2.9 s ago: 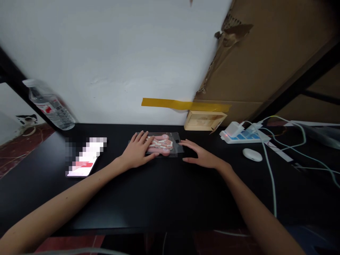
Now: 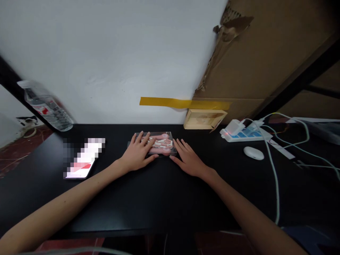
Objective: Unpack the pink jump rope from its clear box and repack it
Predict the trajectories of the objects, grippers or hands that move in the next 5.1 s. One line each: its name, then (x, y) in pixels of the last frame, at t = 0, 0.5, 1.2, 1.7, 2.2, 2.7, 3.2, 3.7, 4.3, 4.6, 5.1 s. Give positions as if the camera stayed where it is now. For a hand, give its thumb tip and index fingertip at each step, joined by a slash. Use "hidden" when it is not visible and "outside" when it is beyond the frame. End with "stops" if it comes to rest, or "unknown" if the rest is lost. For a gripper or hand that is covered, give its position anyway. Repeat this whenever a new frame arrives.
clear plastic box: (158, 144) (158, 142) (166, 148) (166, 148) (166, 148) (166, 148) (166, 148) (166, 148) (162, 149) (161, 149) (157, 148)
left hand: (157, 156)/(156, 139) (153, 145)/(152, 138) (151, 153)/(152, 139) unknown
right hand: (170, 157)/(171, 139) (178, 145)/(180, 139) (178, 152)/(176, 139) (179, 152)/(177, 140) (180, 152)/(177, 142) (179, 152)/(177, 139) (179, 152)/(175, 140) (179, 153)/(175, 140) (176, 156)/(176, 139) (176, 153)/(180, 134) (178, 151)/(175, 139)

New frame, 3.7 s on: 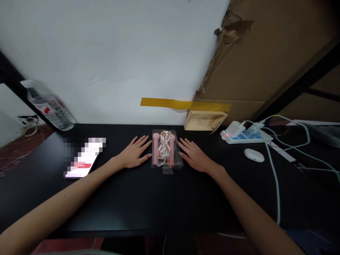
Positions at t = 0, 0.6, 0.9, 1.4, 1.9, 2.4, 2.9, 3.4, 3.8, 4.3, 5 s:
pink beaded jump rope: (164, 148) (162, 148) (161, 148) (159, 147) (159, 147) (161, 145) (160, 146) (163, 147) (163, 147) (171, 146) (173, 147)
clear plastic box: (166, 149) (162, 149) (161, 150) (157, 148) (158, 147) stops
left hand: (151, 155)/(153, 142) (148, 147)/(151, 142) (151, 154)/(153, 142) (143, 138)/(146, 136) (153, 162)/(154, 136) (158, 159)/(157, 135) (157, 159)/(157, 135) (159, 161)/(160, 137) (160, 161)/(160, 136) (149, 159)/(152, 134) (156, 160)/(155, 134)
right hand: (179, 153)/(175, 141) (176, 157)/(177, 140) (176, 154)/(180, 135) (178, 152)/(175, 140) (175, 155)/(173, 140) (174, 159)/(174, 143) (181, 152)/(177, 142) (176, 151)/(171, 146) (177, 149)/(174, 147) (190, 147)/(186, 144) (180, 157)/(176, 143)

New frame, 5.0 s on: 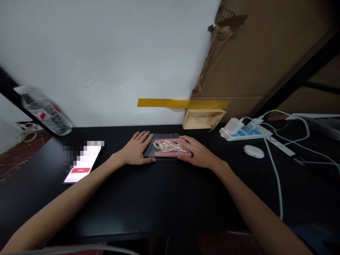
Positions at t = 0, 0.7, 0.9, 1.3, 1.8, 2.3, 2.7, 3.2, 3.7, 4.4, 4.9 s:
pink beaded jump rope: (172, 147) (181, 142) (179, 143) (187, 142) (176, 149) (168, 153) (169, 153) (158, 138) (156, 142) (157, 148) (161, 149)
clear plastic box: (159, 147) (155, 138) (155, 138) (152, 134) (156, 132) (144, 127) stops
left hand: (155, 161)/(154, 135) (150, 149)/(150, 133) (150, 149)/(151, 133) (144, 142)/(145, 130) (143, 138)/(148, 132) (165, 164)/(166, 144) (166, 163)/(165, 145) (165, 150)/(164, 147) (164, 152)/(170, 150) (161, 154)/(171, 151) (164, 158)/(176, 149)
right hand: (180, 156)/(175, 143) (186, 153)/(185, 135) (182, 154)/(179, 136) (190, 150)/(186, 136) (182, 159)/(174, 142) (171, 163)/(165, 144) (171, 162)/(164, 146) (166, 133)/(165, 120) unknown

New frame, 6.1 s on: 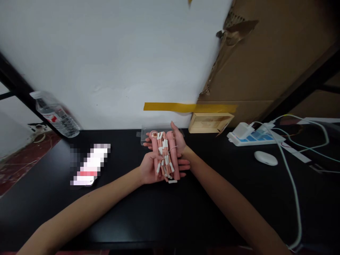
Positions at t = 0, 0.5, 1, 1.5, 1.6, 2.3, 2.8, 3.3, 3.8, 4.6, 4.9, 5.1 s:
pink beaded jump rope: (165, 154) (165, 155) (165, 155) (165, 156) (165, 156) (165, 156) (164, 155) (164, 143) (170, 154) (170, 157) (172, 160) (172, 160)
left hand: (162, 158)/(183, 156) (162, 158)/(182, 159) (162, 158)/(183, 158) (162, 159)/(183, 160) (162, 159)/(183, 160) (163, 158)/(184, 162) (163, 157)/(183, 160) (167, 153)/(165, 150) (170, 164)/(163, 147) (164, 156)/(164, 149) (167, 159)/(168, 150) (167, 160)/(167, 150)

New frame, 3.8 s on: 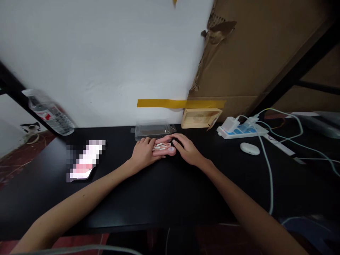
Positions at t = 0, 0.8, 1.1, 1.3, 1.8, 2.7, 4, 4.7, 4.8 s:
pink beaded jump rope: (162, 147) (162, 150) (164, 153) (164, 153) (160, 154) (174, 152) (178, 148) stops
clear plastic box: (152, 130) (152, 130) (152, 130) (152, 130) (152, 130) (150, 136) (147, 144) (146, 147) (147, 148)
left hand: (163, 157)/(156, 142) (156, 150)/(157, 143) (159, 152)/(160, 144) (159, 153)/(159, 144) (149, 140)/(150, 134) (147, 138)/(142, 127) (148, 158)/(150, 133) (145, 162)/(152, 136) (145, 162)/(153, 137)
right hand: (173, 140)/(168, 136) (162, 153)/(163, 137) (164, 152)/(165, 137) (166, 158)/(164, 139) (164, 164)/(158, 146) (180, 160)/(169, 143) (182, 159)/(178, 139) (179, 157)/(175, 140) (179, 156)/(176, 140)

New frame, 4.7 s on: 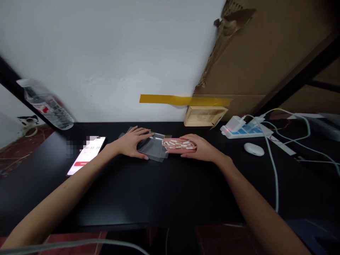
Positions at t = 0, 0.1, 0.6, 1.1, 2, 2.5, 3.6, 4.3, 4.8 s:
pink beaded jump rope: (179, 145) (179, 145) (178, 145) (174, 145) (171, 144) (166, 144) (159, 144) stops
clear plastic box: (149, 145) (149, 145) (149, 144) (152, 144) (154, 144) (154, 143) (159, 144) stops
left hand: (147, 159)/(155, 134) (147, 160)/(155, 134) (150, 159)/(156, 134) (154, 159)/(157, 134) (158, 159)/(158, 134) (158, 158)/(157, 133) (152, 157)/(153, 130) (157, 159)/(156, 132) (158, 158)/(156, 133)
right hand: (182, 156)/(178, 139) (182, 155)/(179, 138) (182, 157)/(179, 139) (176, 153)/(174, 137) (181, 154)/(178, 134) (179, 152)/(177, 133) (174, 154)/(173, 135) stops

